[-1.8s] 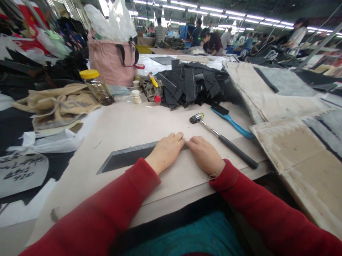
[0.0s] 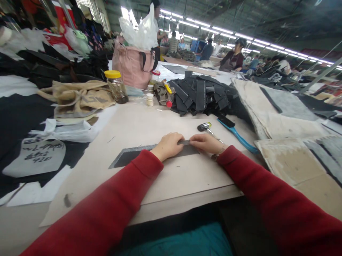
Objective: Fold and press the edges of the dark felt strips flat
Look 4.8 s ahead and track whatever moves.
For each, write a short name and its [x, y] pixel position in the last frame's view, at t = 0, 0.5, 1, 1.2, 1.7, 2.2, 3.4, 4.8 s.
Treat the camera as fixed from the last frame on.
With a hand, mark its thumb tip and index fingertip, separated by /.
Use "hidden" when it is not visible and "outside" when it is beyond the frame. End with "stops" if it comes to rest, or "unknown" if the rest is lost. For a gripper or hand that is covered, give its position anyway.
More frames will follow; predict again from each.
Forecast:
dark felt strip: [155, 153] [155, 152] [156, 151] [155, 149] [168, 149] [166, 149] [168, 150] [165, 152]
left hand: [182, 145]/[184, 143] [181, 144]/[184, 142] [180, 143]/[183, 144] [180, 145]/[183, 147] [175, 142]/[181, 142] [177, 143]/[181, 145] [163, 144]/[169, 141] [145, 148]/[152, 150]
right hand: [190, 143]/[189, 145] [189, 140]/[189, 143] [191, 143]/[189, 143] [192, 149]/[189, 149] [193, 146]/[195, 145] [191, 147]/[187, 147] [173, 147]/[176, 146] [162, 151]/[158, 152]

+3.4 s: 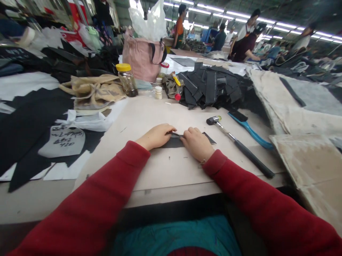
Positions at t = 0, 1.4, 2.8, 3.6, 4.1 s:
dark felt strip: [176, 142] [173, 144] [186, 170] [186, 173] [186, 174]
left hand: [171, 135]/[177, 134] [155, 139]/[161, 141] [158, 133]/[163, 132] [154, 136]/[160, 136] [162, 135]/[168, 128]
right hand: [182, 139]/[184, 139] [170, 142]/[167, 143] [170, 135]/[166, 133] [170, 136]/[165, 137] [172, 135]/[164, 134]

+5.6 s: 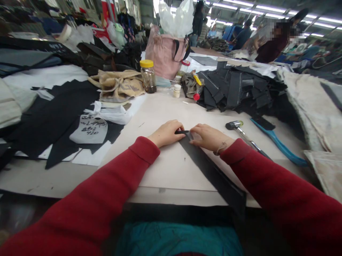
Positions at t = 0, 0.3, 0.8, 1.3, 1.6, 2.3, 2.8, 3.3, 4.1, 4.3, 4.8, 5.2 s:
dark felt strip: [209, 169] [206, 143] [214, 143] [212, 144] [212, 145] [211, 144] [213, 144] [209, 145] [207, 147] stops
mallet with black handle: [259, 149] [259, 149] [259, 149] [259, 149] [259, 149] [259, 149] [259, 149] [258, 150] [216, 143] [205, 152] [206, 154] [219, 153]
left hand: [184, 136]/[184, 133] [182, 133]/[180, 138] [183, 130]/[182, 133] [180, 131]/[182, 132] [179, 130]/[182, 132] [180, 133]/[182, 137] [178, 136]/[181, 137] [178, 134]/[183, 130] [165, 126]/[170, 127] [165, 127]/[170, 127] [166, 127]/[170, 128] [177, 133]/[180, 128]
right hand: [191, 142]/[189, 135] [191, 135]/[187, 133] [191, 136]/[186, 133] [190, 136]/[186, 133] [191, 136]/[185, 134] [190, 137]/[187, 139] [188, 139]/[187, 140] [258, 159]/[258, 149] [221, 160]/[214, 142] [214, 164]/[206, 149] [214, 165]/[205, 149] [228, 159]/[221, 147]

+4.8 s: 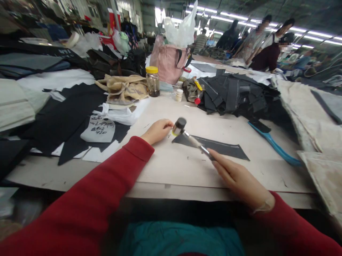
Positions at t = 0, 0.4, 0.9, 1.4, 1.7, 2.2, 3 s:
dark felt strip: [209, 146] [208, 146] [207, 145] [207, 146] [205, 145] [205, 144] [199, 146]
mallet with black handle: [206, 152] [218, 152] [242, 147] [229, 157] [236, 160] [278, 158] [256, 150]
left hand: [169, 128]/[172, 130] [179, 134]/[182, 130] [180, 137]/[183, 133] [180, 137]/[183, 133] stops
right hand: [214, 162]/[206, 148] [226, 157]/[220, 147] [249, 164]/[243, 151] [243, 169]/[234, 155] [250, 171]/[242, 158] [284, 180]/[277, 163] [240, 147]/[235, 139]

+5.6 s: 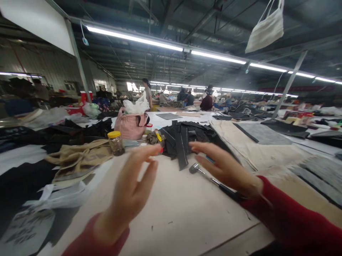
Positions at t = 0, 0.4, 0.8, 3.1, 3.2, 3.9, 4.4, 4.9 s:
dark felt strip: [182, 148] [179, 156] [178, 169] hidden hidden hidden hidden hidden
bunch of gray-backed felt strips: hidden hidden hidden hidden hidden outside [250, 110] [151, 168]

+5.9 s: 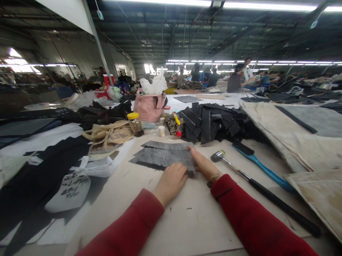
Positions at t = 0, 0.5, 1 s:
left hand: [186, 176]/[187, 174] [184, 171]/[185, 173] [181, 163]/[182, 166]
right hand: [192, 149]/[187, 146] [188, 154]/[190, 141] [199, 151]/[198, 152]

